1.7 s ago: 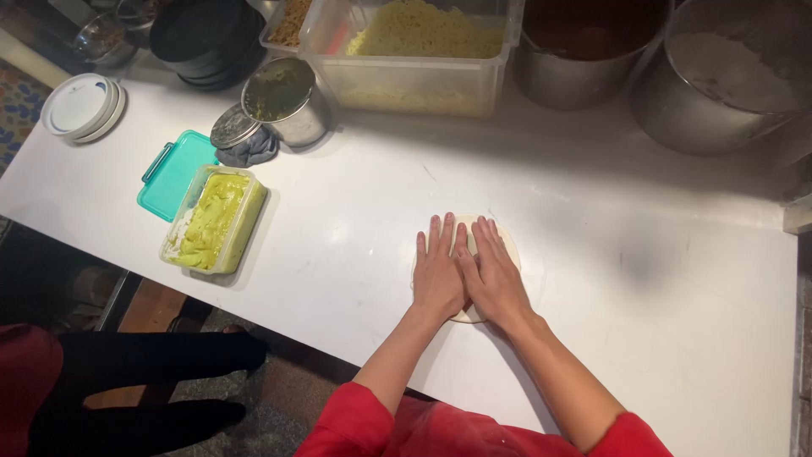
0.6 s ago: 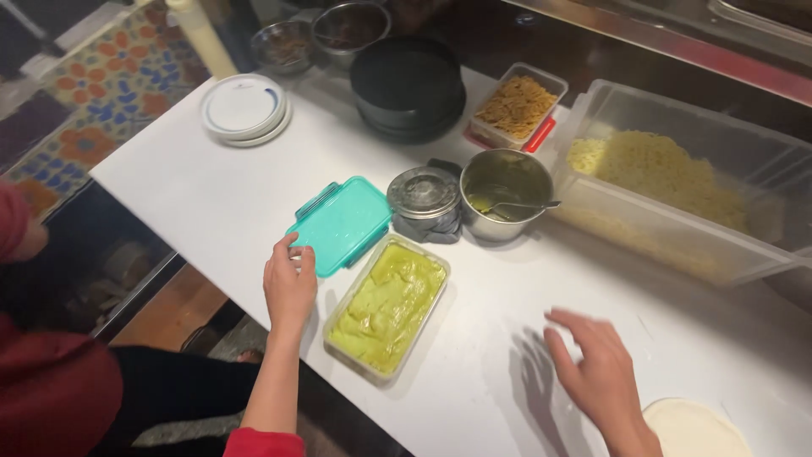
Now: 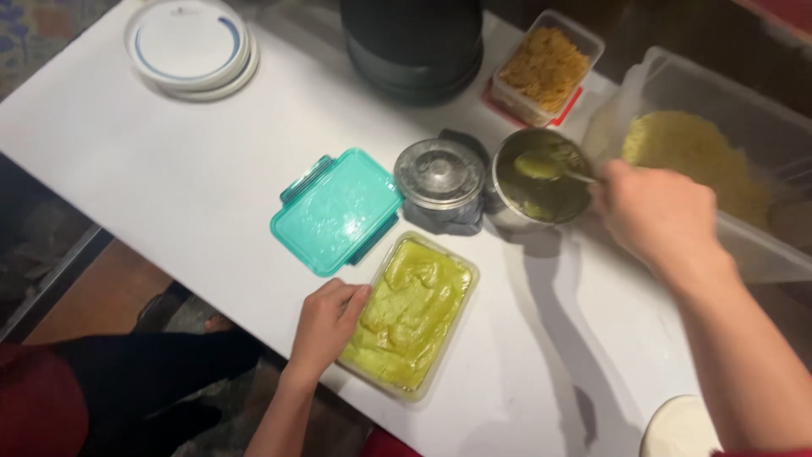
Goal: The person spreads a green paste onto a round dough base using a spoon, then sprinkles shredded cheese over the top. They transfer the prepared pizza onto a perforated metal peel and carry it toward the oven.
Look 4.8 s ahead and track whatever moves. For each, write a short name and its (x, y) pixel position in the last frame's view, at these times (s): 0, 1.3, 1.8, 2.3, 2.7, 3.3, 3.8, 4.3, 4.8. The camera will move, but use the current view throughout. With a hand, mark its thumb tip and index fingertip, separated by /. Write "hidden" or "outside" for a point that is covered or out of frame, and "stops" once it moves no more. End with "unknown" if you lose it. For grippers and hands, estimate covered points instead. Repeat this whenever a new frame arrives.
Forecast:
metal spoon: (561, 171) (372, 372) (453, 365) outside outside outside outside outside outside
left hand: (365, 290)/(366, 309) (328, 306)/(359, 302) (289, 310)/(336, 292) (537, 388)/(541, 381) outside/(676, 430) outside/(683, 430) (678, 423)/(694, 423) (683, 428)/(697, 426) (680, 438)/(679, 407)
right hand: (597, 189)/(616, 196) (421, 371)/(412, 370) (490, 374)/(464, 369) outside outside outside outside outside outside

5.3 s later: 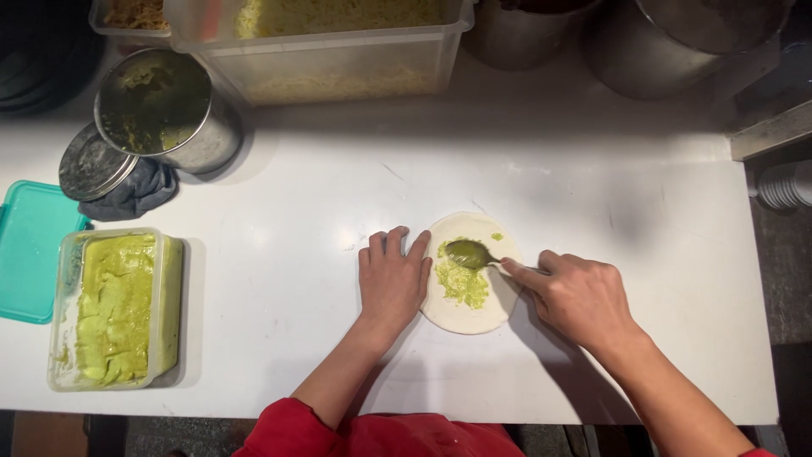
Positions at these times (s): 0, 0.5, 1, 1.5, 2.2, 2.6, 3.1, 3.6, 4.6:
metal spoon: (487, 259) (544, 267) (497, 284) (115, 341) (79, 377) (223, 301) (477, 267) (468, 274) (473, 282)
left hand: (425, 259)/(424, 234) (423, 259)/(420, 232) (382, 279)/(370, 247) (114, 389)/(30, 383) (111, 390)/(61, 370) (32, 404)/outside (204, 323)/(173, 301) (257, 343)/(244, 317) (277, 344)/(267, 318)
right hand: (524, 280)/(505, 265) (582, 311)/(567, 281) (535, 313)/(528, 294) (161, 338)/(148, 322) (87, 364)/(101, 356) (255, 317)/(243, 305) (501, 307)/(494, 281) (494, 310)/(488, 283) (515, 292)/(490, 279)

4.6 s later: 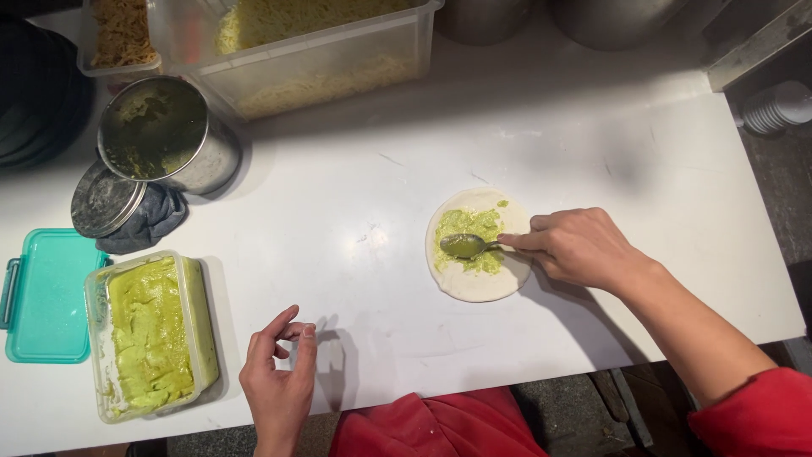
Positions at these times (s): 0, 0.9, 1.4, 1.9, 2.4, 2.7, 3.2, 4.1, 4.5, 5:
metal spoon: (485, 245) (500, 247) (503, 258) (503, 227) (557, 235) (505, 243) (511, 228) (530, 229) (515, 204) (497, 228)
left hand: (308, 332)/(295, 309) (425, 304)/(423, 294) (451, 300)/(437, 291) (414, 305)/(407, 291) (396, 321)/(388, 305) (403, 323)/(395, 304) (388, 330)/(383, 313) (381, 336)/(380, 318) (374, 337)/(372, 321) (377, 325)/(376, 309)
right hand: (527, 245)/(501, 239) (542, 249)/(526, 245) (556, 247)/(516, 248) (541, 236)/(522, 228) (605, 264)/(579, 238) (557, 271)/(522, 247) (549, 270)/(528, 235) (596, 236)/(552, 230) (563, 212)/(536, 205) (526, 262)/(515, 238)

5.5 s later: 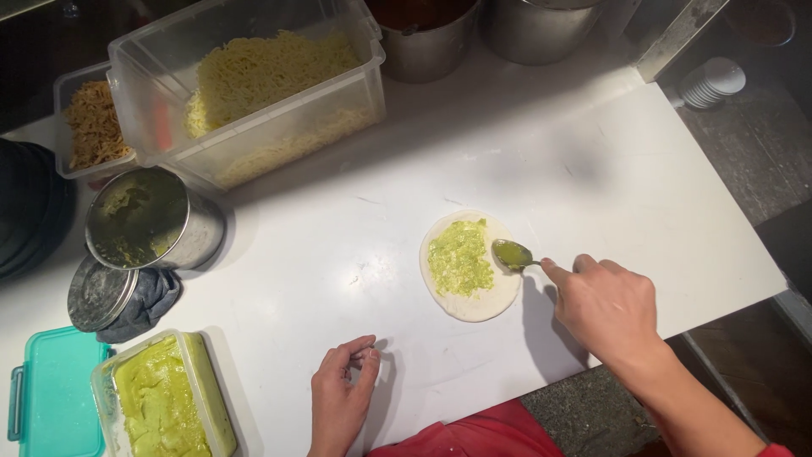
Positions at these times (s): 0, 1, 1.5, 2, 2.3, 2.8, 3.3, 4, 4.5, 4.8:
metal spoon: (528, 260) (499, 289) (513, 267) (521, 256) (498, 262) (486, 256) (512, 277) outside outside outside
left hand: (372, 356)/(375, 341) (372, 350)/(378, 338) (380, 343)/(383, 332) (375, 350)/(379, 338) (376, 350)/(381, 339) (378, 354)/(381, 342) (359, 359)/(365, 347) outside outside outside
right hand: (553, 289)/(545, 264) (556, 314)/(516, 295) (558, 299)/(532, 273) (564, 290)/(539, 263) (543, 289)/(512, 268) (527, 286)/(499, 258) (559, 319)/(541, 287) (220, 419)/(194, 445) (198, 435)/(197, 439) (194, 442)/(195, 443)

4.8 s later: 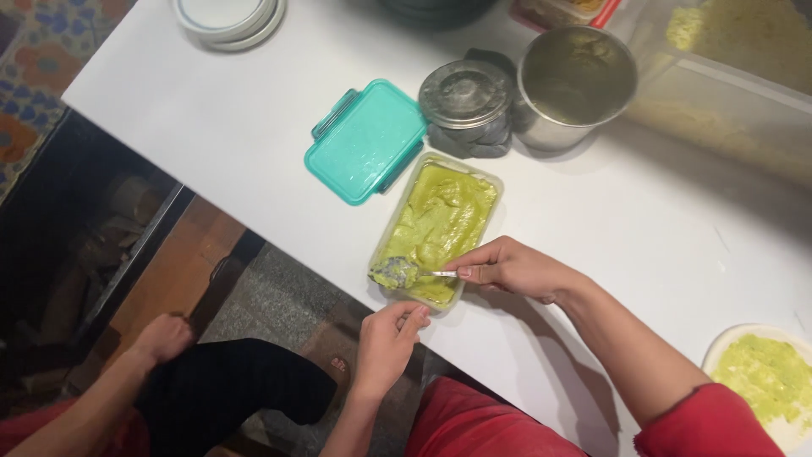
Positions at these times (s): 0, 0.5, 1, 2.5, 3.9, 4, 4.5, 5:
metal spoon: (417, 273) outside (788, 427) (807, 435) outside outside outside outside
left hand: (424, 309)/(430, 312) (479, 323)/(475, 311) (635, 399)/(630, 381) (575, 415)/(568, 398) (582, 406)/(572, 384) (588, 408)/(579, 387) (587, 414)/(582, 390) (587, 418)/(580, 392)
right hand: (460, 275)/(444, 271) outside outside outside outside outside outside outside

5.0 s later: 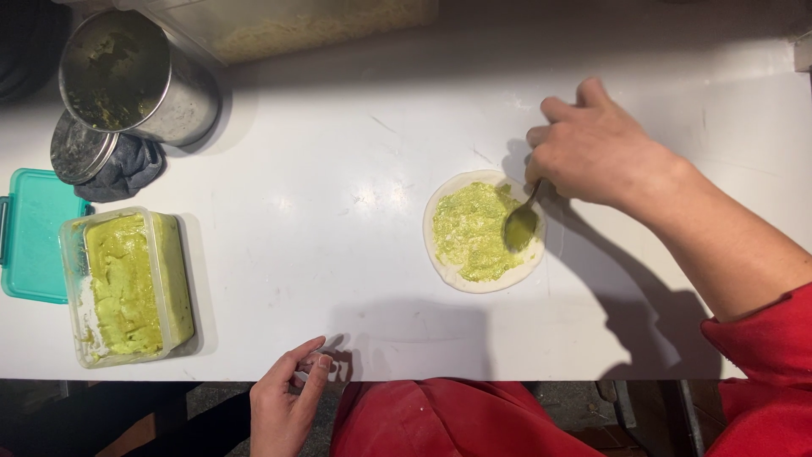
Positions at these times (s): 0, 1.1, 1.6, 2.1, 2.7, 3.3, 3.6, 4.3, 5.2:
metal spoon: (527, 212) (489, 241) (466, 216) (461, 221) (207, 260) (125, 335) (138, 321) (129, 87) (162, 317)
left hand: (323, 362)/(321, 339) (320, 368)/(322, 346) (319, 373)/(319, 349) (315, 371)/(319, 348) (89, 406)/(76, 392) (148, 364)/(81, 351) (162, 358)/(93, 341) (89, 365)/(51, 357) (182, 349)/(77, 348)
right hand: (553, 206)/(546, 194) (522, 208)/(502, 219) (504, 190)/(479, 190) (501, 191)/(476, 198) (247, 243)/(246, 239) (130, 336)/(143, 329) (143, 324)/(154, 314) (194, 96)/(148, 95) (195, 319)/(197, 318)

